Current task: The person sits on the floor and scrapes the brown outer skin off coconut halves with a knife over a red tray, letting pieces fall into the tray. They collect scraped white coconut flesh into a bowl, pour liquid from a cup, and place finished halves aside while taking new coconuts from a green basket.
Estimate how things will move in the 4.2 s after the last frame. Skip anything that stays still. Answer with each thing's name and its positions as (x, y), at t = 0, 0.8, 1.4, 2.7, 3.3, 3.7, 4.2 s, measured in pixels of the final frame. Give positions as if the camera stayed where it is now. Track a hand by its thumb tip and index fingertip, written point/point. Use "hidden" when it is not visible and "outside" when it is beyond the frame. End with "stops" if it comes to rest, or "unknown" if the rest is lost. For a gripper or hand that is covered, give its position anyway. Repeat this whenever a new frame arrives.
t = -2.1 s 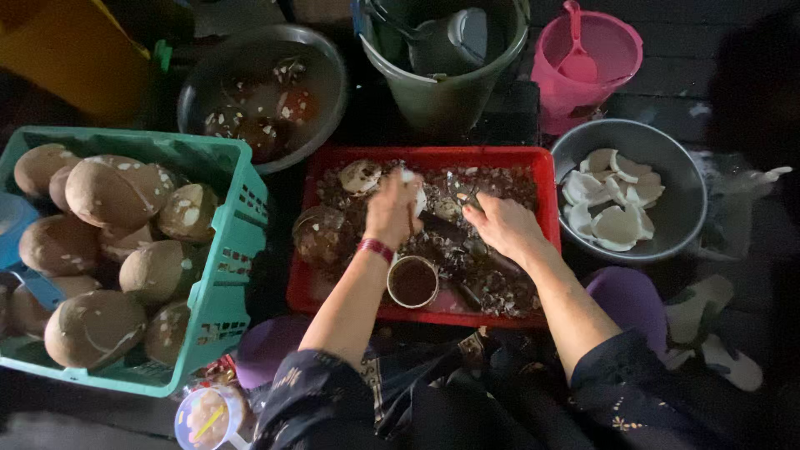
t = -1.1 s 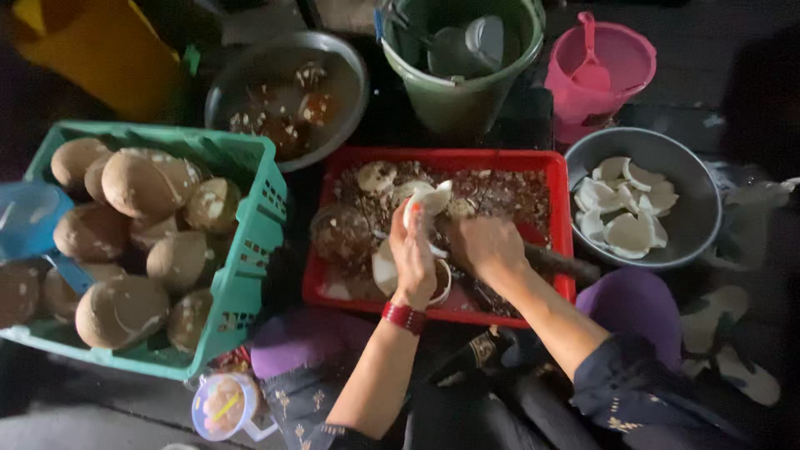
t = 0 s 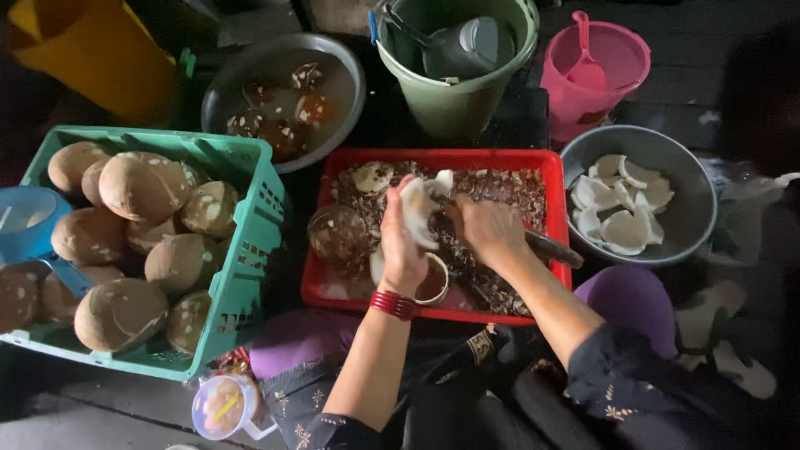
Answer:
white coconut flesh piece: (421, 206) (418, 205) (414, 197) (419, 213) (425, 213) (406, 216) (406, 210)
large dark knife: (519, 236) (515, 242) (508, 246) (508, 246) (519, 252) (501, 245) (464, 249)
left hand: (388, 193)/(411, 177) (397, 196)/(414, 183) (391, 184)/(408, 173) (402, 203)/(408, 187) (404, 200)/(412, 186) (383, 203)/(384, 187) (384, 199)/(389, 184)
right hand: (460, 240)/(465, 238) (465, 235)/(465, 242) (450, 237)/(454, 240) (449, 222)/(456, 211) (463, 226)/(460, 222) (445, 227)/(448, 222) (468, 181)/(477, 184)

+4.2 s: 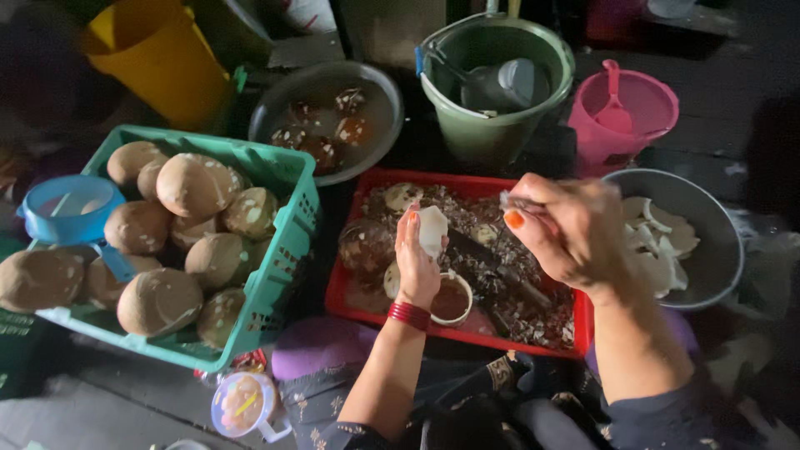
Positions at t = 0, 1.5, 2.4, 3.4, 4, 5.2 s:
white coconut flesh piece: (431, 231) (444, 230) (441, 223) (349, 237) hidden hidden
curved coconut flesh piece: (392, 280) (392, 280) (392, 280) (404, 289) (374, 123) (369, 167)
large dark knife: (498, 266) (540, 258) (536, 272) (470, 240) stops
left hand: (412, 219)/(417, 205) (419, 214)/(442, 205) (411, 206)/(437, 195) (344, 239)/(334, 223) (345, 155)/(347, 152) (337, 161)/(333, 157)
right hand: (507, 201)/(514, 205) (467, 247)/(469, 246) (464, 262)/(472, 266) (425, 283)/(423, 266) (382, 100)/(389, 91) (366, 158)/(364, 156)

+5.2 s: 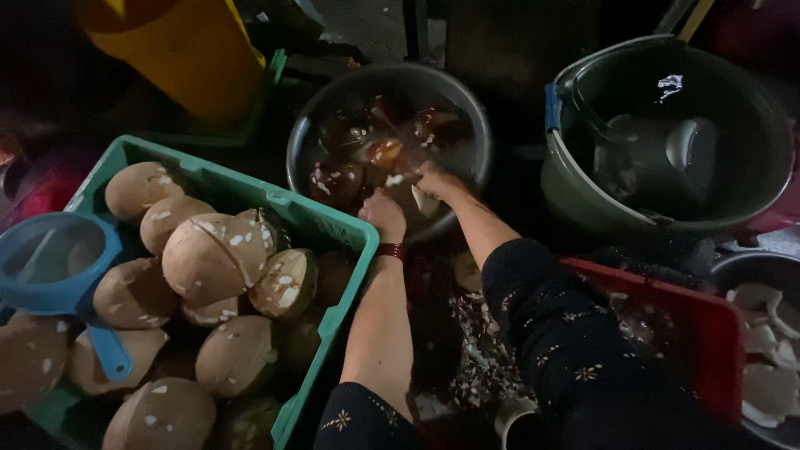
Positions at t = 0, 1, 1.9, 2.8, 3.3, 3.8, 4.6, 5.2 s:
curved coconut flesh piece: (424, 198) (578, 319) hidden hidden hidden hidden hidden hidden
large dark knife: (621, 441) (621, 441) (621, 441) (621, 441) (621, 441) (621, 441) (621, 441) (608, 397)
wet brown shelled coconut: (385, 153) (385, 153) (385, 153) (407, 165) (431, 189) (412, 169) (405, 146) (412, 153)
left hand: (385, 185)/(380, 179) (518, 271)/(528, 254) (434, 294)/(433, 261) (385, 295)/(395, 254) (420, 191)/(387, 180) (372, 138)/(391, 131) (347, 129)/(367, 119) (360, 130)/(377, 119)
right hand: (419, 182)/(415, 177) (560, 271)/(556, 255) (473, 225)/(470, 219) (417, 158)/(426, 143) (464, 148)/(424, 158) (554, 236)/(552, 192) (595, 355)/(590, 311) (580, 380)/(575, 336)

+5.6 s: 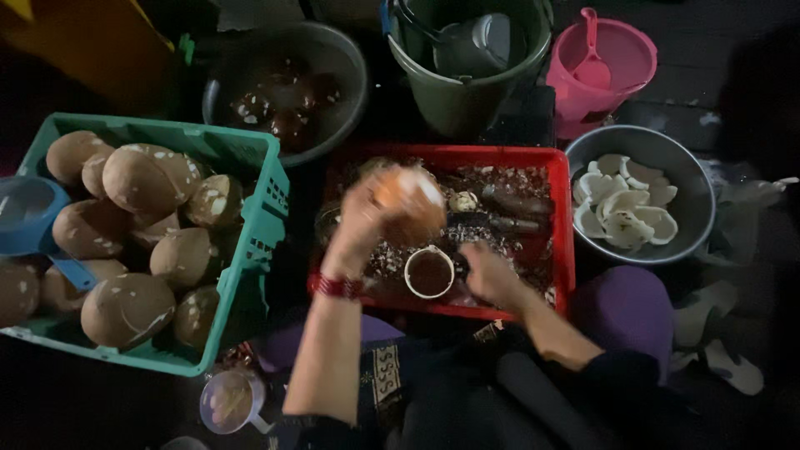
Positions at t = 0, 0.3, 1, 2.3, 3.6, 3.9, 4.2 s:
large dark knife: (488, 222) (488, 222) (473, 224) (474, 221) (562, 222) (527, 212) (467, 276)
wet brown shelled coconut: (408, 204) (439, 261) (432, 263) (425, 263) stops
left hand: (414, 201)/(405, 166) (464, 278)/(433, 229) (436, 300)/(407, 235) (431, 289)/(391, 224) (442, 293)/(404, 231) (442, 284)/(407, 232) (442, 287)/(408, 232)
right hand: (467, 274)/(459, 249) (457, 287)/(455, 258) (497, 228)/(482, 200) (495, 232)/(491, 206) (558, 192)/(549, 175) (504, 198)/(497, 181) (446, 268)/(445, 223)

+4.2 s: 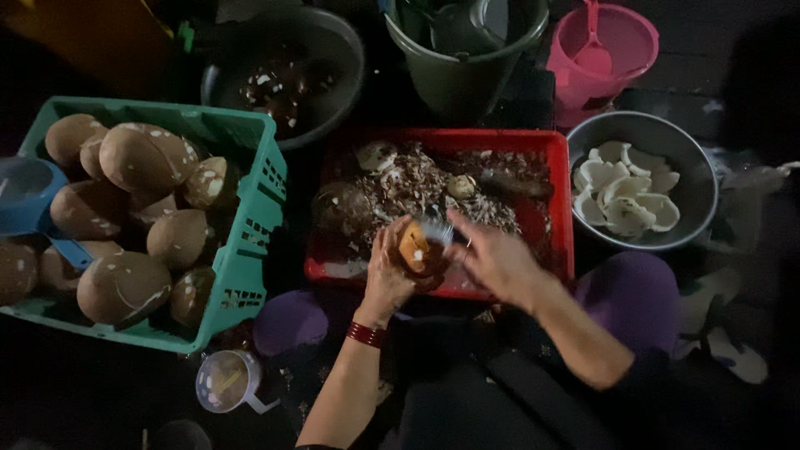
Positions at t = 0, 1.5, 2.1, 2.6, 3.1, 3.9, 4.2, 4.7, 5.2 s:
large dark knife: (460, 244) (447, 259) (467, 237) (459, 222) (459, 225) (444, 228) (437, 252) (489, 267) (438, 253)
left hand: (440, 272)/(406, 218) (437, 262)/(411, 214) (446, 272)/(408, 223) (445, 271)/(412, 225) (443, 272)/(411, 219) (416, 250)/(411, 218) (430, 255)/(405, 219) (452, 259)/(397, 228) (438, 257)/(410, 216)
right hand: (443, 252)/(443, 208) (434, 268)/(455, 221) (443, 230)/(454, 210) (435, 214)/(452, 212) (442, 231)/(452, 232) (432, 229)/(454, 222) (425, 258)/(449, 217) (455, 217)/(447, 219) (425, 259)/(448, 213)

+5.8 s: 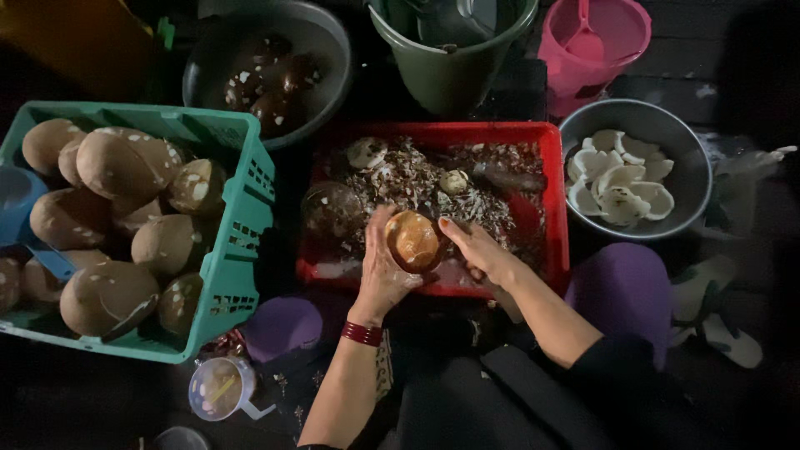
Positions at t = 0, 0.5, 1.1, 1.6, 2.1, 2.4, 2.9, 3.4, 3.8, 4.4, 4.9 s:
large dark knife: (488, 275) (488, 276) (490, 277) (480, 260) (429, 229) (484, 275) (485, 268) (423, 260) (453, 225) (476, 209) (482, 228)
wet brown shelled coconut: (412, 240) (414, 236) (417, 241) (413, 238) (417, 243) (417, 238) (414, 237) (413, 234) (416, 240) (425, 238) (440, 251)
left hand: (443, 269)/(395, 211) (440, 254)/(392, 212) (444, 274)/(394, 216) (438, 262)/(389, 216) (441, 261)/(402, 215) (417, 245)/(388, 213) (440, 268)/(390, 211) (414, 244)/(389, 213) (428, 260)/(405, 216) (442, 265)/(397, 212) (354, 195)/(335, 169)
right hand: (442, 218)/(446, 234) (434, 247)/(439, 218) (452, 215)/(456, 219) (441, 219)/(444, 201) (423, 239)/(442, 228) (459, 205)/(456, 209) (447, 229)/(459, 231) (414, 254)/(431, 199) (455, 220)/(449, 214) (483, 215)/(484, 193) (445, 180)/(439, 172)

